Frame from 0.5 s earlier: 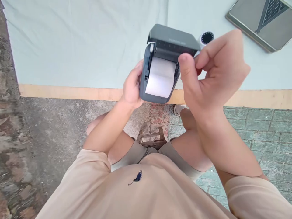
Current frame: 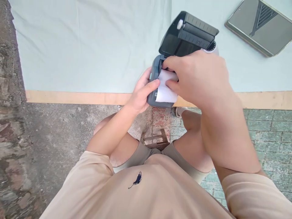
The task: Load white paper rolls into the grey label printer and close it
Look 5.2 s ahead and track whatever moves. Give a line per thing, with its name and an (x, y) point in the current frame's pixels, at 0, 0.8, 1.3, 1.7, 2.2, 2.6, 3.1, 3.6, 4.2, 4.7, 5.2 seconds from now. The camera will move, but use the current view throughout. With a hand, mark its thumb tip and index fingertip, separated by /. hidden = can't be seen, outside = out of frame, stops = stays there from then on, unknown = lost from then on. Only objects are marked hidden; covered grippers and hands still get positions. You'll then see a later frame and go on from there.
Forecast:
thick white paper roll: (168, 83) (254, 51) (238, 52) (237, 55) stops
thin white paper roll with wide black core: (210, 48) (210, 48) (210, 48) (193, 56) (161, 70) (160, 70) (162, 72) (163, 73) (165, 73) (163, 71) hidden
left hand: (159, 75)/(162, 70) (149, 70)/(161, 69) (149, 70)/(162, 68) (149, 71)/(161, 70) (148, 73)/(157, 72) (150, 72)/(158, 71) (153, 71)/(160, 73) (154, 72)/(160, 77) (155, 72)/(160, 78) (153, 71)/(160, 76) (150, 69)/(161, 72)
right hand: (174, 79)/(175, 76) (227, 60)/(245, 47) (237, 61)/(243, 28) (197, 59)/(196, 49) (165, 78)/(164, 66) (165, 69)/(161, 65) (163, 74)/(163, 71) (171, 72)/(165, 69) (174, 76)/(165, 72) (168, 72)/(163, 68) unknown

